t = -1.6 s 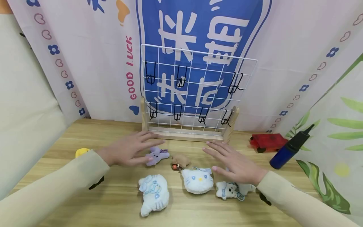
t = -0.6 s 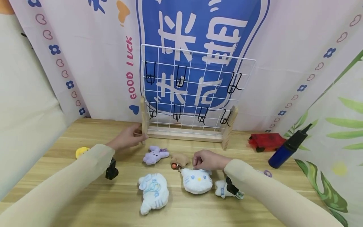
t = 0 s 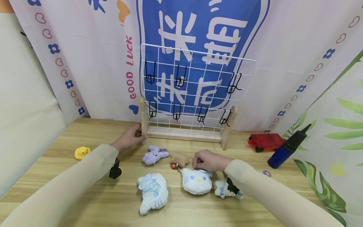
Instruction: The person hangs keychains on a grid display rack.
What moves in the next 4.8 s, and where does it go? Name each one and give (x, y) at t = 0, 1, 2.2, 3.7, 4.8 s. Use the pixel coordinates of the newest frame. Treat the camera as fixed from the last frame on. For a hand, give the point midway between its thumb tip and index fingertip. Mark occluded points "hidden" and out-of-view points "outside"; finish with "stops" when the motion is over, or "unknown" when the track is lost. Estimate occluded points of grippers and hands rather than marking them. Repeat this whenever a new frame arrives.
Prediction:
white Hello Kitty plush keychain: (197, 181) (197, 180) (199, 182) (176, 144) (143, 106)
right hand: (190, 167) (193, 160) (192, 162) (172, 123) (144, 83)

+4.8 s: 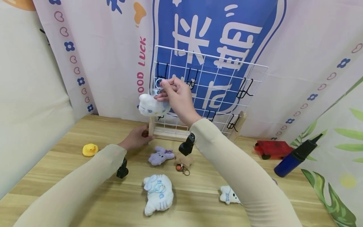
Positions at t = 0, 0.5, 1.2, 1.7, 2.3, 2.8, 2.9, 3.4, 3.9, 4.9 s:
brown plush keychain with orange bell: (184, 161) (184, 161) (184, 161) (184, 161) (184, 161) (184, 161) (184, 161) (179, 161) (178, 161) (173, 163)
right hand: (156, 84) (155, 82) (156, 85) (163, 87) (175, 124) (178, 164) (178, 166) (176, 170) (175, 171) (172, 172)

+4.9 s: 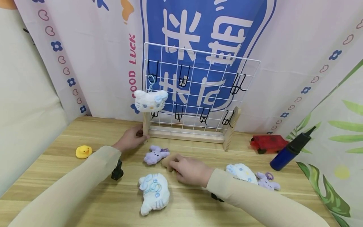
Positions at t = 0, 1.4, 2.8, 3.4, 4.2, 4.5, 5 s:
brown plush keychain with orange bell: (168, 162) (170, 165) (178, 167) (182, 169) (179, 152) (169, 147) (152, 133)
right hand: (168, 171) (174, 170) (179, 168) (179, 164) (174, 146) (167, 138) (154, 126)

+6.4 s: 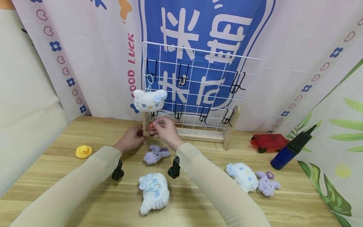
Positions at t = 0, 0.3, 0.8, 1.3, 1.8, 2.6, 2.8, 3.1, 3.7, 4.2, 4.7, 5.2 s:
purple bunny plush keychain: (155, 154) (155, 154) (155, 154) (155, 154) (155, 155) (155, 155) (153, 155) (151, 156) (151, 157) (150, 158) (162, 151) (173, 138)
right hand: (149, 123) (148, 126) (157, 135) (162, 148) (163, 150) (162, 149) (160, 151) (158, 152) (156, 154) (157, 145) (159, 139) (170, 120)

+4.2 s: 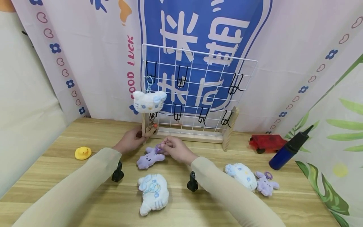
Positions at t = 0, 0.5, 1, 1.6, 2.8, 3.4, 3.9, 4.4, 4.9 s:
purple bunny plush keychain: (149, 159) (162, 152) (173, 138) (179, 111) (179, 103) stops
right hand: (157, 146) (158, 140) (169, 121) (180, 92) (180, 84) (179, 84) (180, 90) (177, 121) (152, 176)

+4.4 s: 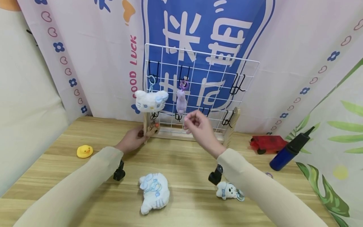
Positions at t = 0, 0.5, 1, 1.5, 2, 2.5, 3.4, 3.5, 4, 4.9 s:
white Hello Kitty plush keychain: (155, 193) (155, 193) (154, 194) (154, 196) (152, 197) (156, 197) (167, 176) (171, 169) (177, 148) (175, 136)
right hand: (179, 120) (154, 175) (150, 188) (150, 187) (151, 190) (151, 179) (164, 151) (168, 146) (178, 127) (177, 119)

